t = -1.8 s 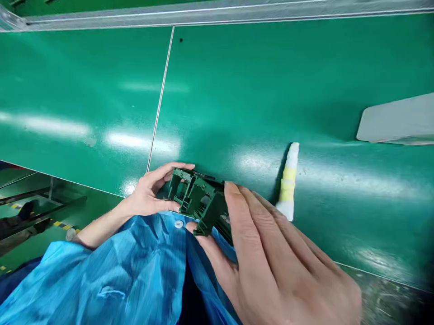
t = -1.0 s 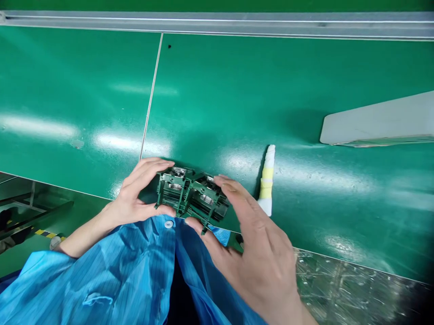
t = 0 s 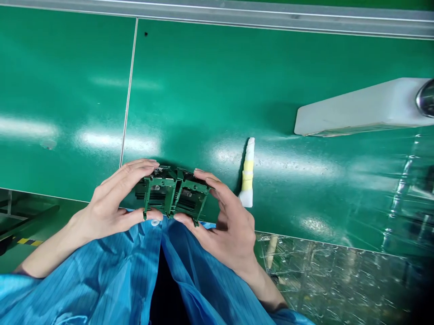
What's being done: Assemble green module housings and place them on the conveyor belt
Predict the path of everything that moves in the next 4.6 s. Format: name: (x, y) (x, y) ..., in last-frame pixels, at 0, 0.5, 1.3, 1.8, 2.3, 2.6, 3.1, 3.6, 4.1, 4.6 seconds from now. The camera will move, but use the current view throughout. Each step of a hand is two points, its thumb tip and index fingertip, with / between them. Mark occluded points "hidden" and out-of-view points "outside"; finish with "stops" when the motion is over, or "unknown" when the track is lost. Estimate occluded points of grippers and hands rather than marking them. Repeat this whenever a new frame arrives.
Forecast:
green module housing: (159, 190) (156, 188) (152, 176) (152, 190) (153, 191) (153, 191) (153, 190) (148, 185) stops
green module housing: (191, 197) (188, 195) (185, 177) (185, 177) (185, 177) (185, 177) (185, 177) (185, 177) (190, 177) (191, 178)
white cleaning stick with yellow tape: (248, 172) (248, 172) (248, 172) (231, 214) (184, 205) (188, 204) (193, 203) (249, 199) (224, 187) (222, 195)
left hand: (161, 214)/(159, 167) (161, 214)/(156, 164) (158, 197)/(150, 158) (156, 211)/(154, 169) (156, 212)/(155, 172) (156, 212)/(155, 173) (155, 211)/(155, 171) (154, 212)/(148, 154) (181, 193)/(189, 166) (183, 197)/(193, 170)
right hand: (177, 211)/(199, 175) (179, 204)/(197, 172) (248, 176)/(259, 171) (245, 214)/(248, 207) (199, 213)/(193, 206) (205, 209)/(196, 204) (212, 209)/(205, 207) (262, 193)/(256, 195) (237, 187)/(230, 180) (241, 204)/(222, 196)

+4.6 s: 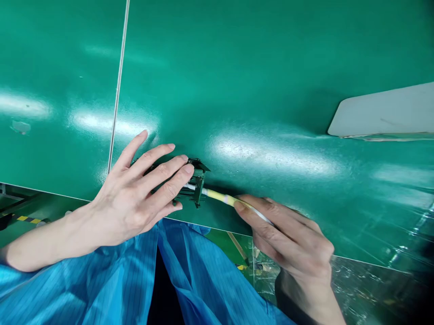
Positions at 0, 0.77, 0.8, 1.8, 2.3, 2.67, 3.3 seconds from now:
green module housing: (140, 185) (140, 185) (140, 185) (153, 189) (151, 189) (152, 190) (145, 189)
green module housing: (193, 181) (187, 179) (187, 179) (182, 194) (180, 196) (181, 195) (176, 198)
white cleaning stick with yellow tape: (227, 200) (294, 181) stops
left hand: (181, 202)/(196, 171) (137, 211)/(139, 150) (139, 208)/(140, 152) (152, 208)/(150, 167) (152, 210)/(147, 169) (152, 209)/(149, 167) (147, 213)/(146, 168)
right hand: (249, 211)/(227, 203) (225, 210)/(283, 170) (206, 211)/(259, 160) (174, 210)/(198, 176) (172, 214)/(203, 188) (173, 210)/(187, 170) (165, 221)/(183, 175)

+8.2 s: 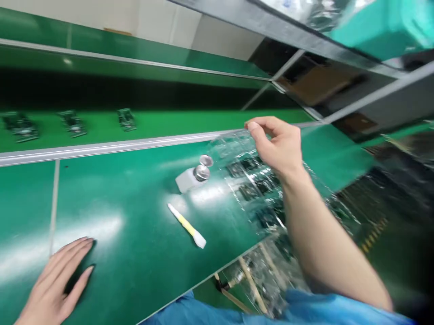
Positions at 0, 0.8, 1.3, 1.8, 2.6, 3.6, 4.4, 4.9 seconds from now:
clear plastic tray: (271, 185) (204, 145) (204, 145) hidden hidden hidden hidden hidden
green module housing: (73, 123) (47, 120) (79, 265) (72, 276) (75, 282) hidden (77, 281) (67, 299)
green module housing: (126, 119) (119, 188) (113, 246) (109, 260) (111, 269) (106, 291) (108, 269) (91, 296)
right hand: (244, 124)/(237, 125) (77, 129)/(74, 106) (96, 275)/(94, 232) (104, 279)/(108, 236) (110, 285)/(113, 246) (106, 304)/(113, 260) (107, 281)/(110, 244) (98, 318)/(84, 271)

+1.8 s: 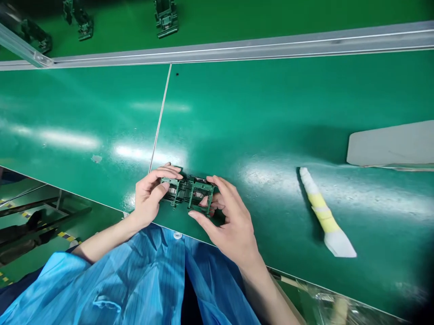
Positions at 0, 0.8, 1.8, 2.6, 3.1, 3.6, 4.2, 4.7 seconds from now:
green module housing: (174, 189) (180, 198) hidden (174, 194) (166, 201) (171, 201) (183, 224) (180, 223)
green module housing: (201, 196) (205, 206) (205, 226) (200, 203) (188, 217) (195, 216) (217, 224) (216, 226)
left hand: (169, 181)/(177, 178) (182, 210)/(189, 173) (207, 220)/(226, 216) (174, 212)/(175, 171) (167, 224)/(170, 179) (170, 222)/(171, 178) (189, 243)/(188, 194) (189, 243)/(192, 198)
right hand: (193, 207)/(208, 174) (201, 218)/(217, 187) (199, 233)/(225, 206) (195, 211)/(208, 183) (190, 237)/(191, 195) (195, 228)/(203, 195) (209, 245)/(222, 200) (206, 248)/(222, 203)

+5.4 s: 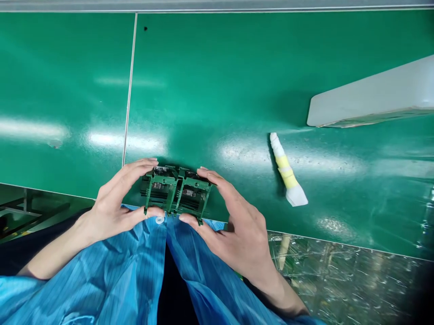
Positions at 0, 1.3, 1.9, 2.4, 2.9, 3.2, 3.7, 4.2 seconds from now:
green module housing: (160, 190) (157, 194) (158, 172) (143, 151) (125, 127) (100, 133) (81, 120) hidden
green module housing: (193, 195) (186, 197) (202, 174) (261, 149) (267, 108) hidden (199, 158) (256, 217)
left hand: (162, 213)/(157, 166) (161, 217)/(154, 175) (157, 186)/(153, 167) unknown
right hand: (185, 207)/(196, 171) (178, 214)/(191, 172) (199, 192)/(201, 176) (275, 177)/(278, 186) unknown

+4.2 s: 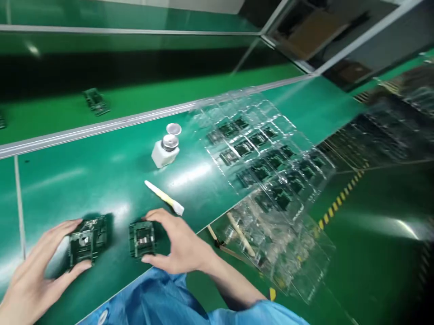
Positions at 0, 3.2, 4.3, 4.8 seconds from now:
clear plastic tray: (261, 153) (282, 137) (170, 105) (170, 105)
green module housing: (96, 101) (96, 101) (29, 104) (50, 218)
green module housing: hidden (128, 97) hidden (83, 198)
right hand: (142, 259)/(144, 217) (204, 102)/(209, 103) (32, 121)/(21, 91) (60, 215)/(49, 194)

